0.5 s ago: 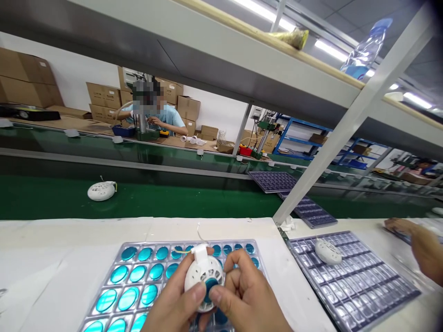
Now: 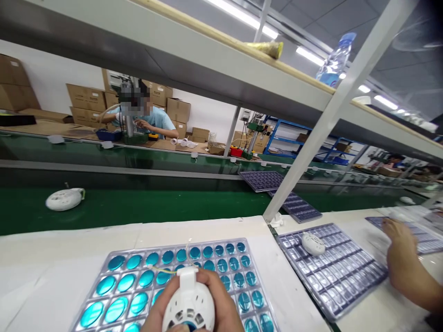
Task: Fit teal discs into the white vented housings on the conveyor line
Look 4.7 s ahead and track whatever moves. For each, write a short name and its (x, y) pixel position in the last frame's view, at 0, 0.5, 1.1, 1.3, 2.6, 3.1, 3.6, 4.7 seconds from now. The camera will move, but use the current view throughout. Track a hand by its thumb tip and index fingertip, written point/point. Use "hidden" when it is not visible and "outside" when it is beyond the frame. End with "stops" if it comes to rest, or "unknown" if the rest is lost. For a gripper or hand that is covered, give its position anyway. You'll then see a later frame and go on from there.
white vented housing: (171, 221) (164, 195) (124, 200) stops
white vented housing: (313, 243) (313, 237) (180, 249) (180, 257) (198, 279) (210, 270) (175, 196) (108, 199)
white vented housing: hidden hidden hidden hidden hidden (331, 237) (323, 239) (176, 249)
teal disc: hidden hidden hidden hidden (199, 300) (203, 281) hidden hidden

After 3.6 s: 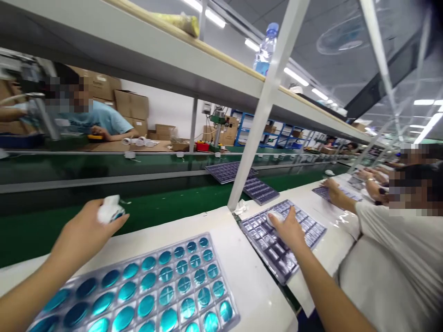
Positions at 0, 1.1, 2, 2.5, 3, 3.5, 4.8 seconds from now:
white vented housing: (109, 211) outside outside outside outside hidden hidden
white vented housing: (276, 219) (56, 286) (86, 286) (88, 286) (91, 285) (103, 209) hidden
white vented housing: hidden hidden hidden hidden (252, 208) (267, 212) (78, 286)
teal disc: hidden (159, 266) (134, 295) (119, 298) (96, 302) hidden hidden
left hand: (119, 209)/(116, 207) (94, 259)/(124, 257) (130, 281)/(137, 258) unknown
right hand: (273, 213)/(287, 206) (163, 265)/(166, 267) (129, 300)/(147, 266) unknown

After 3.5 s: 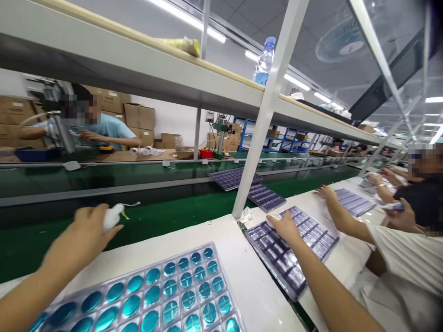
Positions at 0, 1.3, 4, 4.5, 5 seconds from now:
white vented housing: (273, 219) (84, 298) (107, 225) (63, 250) (63, 250)
white vented housing: hidden hidden (279, 212) (143, 282) (106, 305)
left hand: (119, 217)/(117, 210) (94, 284)/(113, 276) (114, 225)/(118, 223) (135, 263)/(159, 256) (107, 280)/(134, 266)
right hand: (274, 212)/(279, 209) (189, 272)/(186, 276) (275, 210)/(281, 206) outside/(178, 254) outside

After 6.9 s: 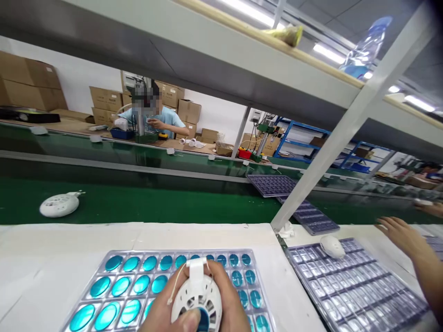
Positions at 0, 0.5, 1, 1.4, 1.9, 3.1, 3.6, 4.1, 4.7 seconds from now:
white vented housing: (332, 246) (335, 239) (265, 248) (166, 260) (164, 267) (177, 289) (175, 228) (173, 201) (149, 207)
white vented housing: hidden hidden hidden hidden hidden hidden (344, 242) (334, 243) (176, 260)
teal disc: hidden hidden hidden hidden (194, 263) (175, 300) hidden hidden hidden

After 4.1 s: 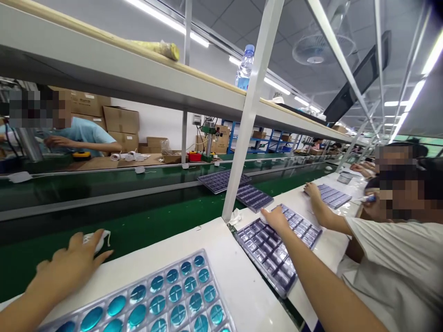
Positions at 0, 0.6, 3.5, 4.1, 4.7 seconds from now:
white vented housing: (267, 217) (60, 328) (89, 236) (12, 285) (12, 285)
white vented housing: hidden hidden (263, 218) (80, 322) (96, 331)
left hand: (119, 237)/(112, 233) (71, 298)/(107, 280) (108, 239)/(109, 231) (70, 302)/(103, 278) (74, 310)/(106, 288)
right hand: (266, 208)/(271, 207) (122, 307)/(123, 283) (261, 213)/(265, 210) (131, 310)/(128, 274) outside

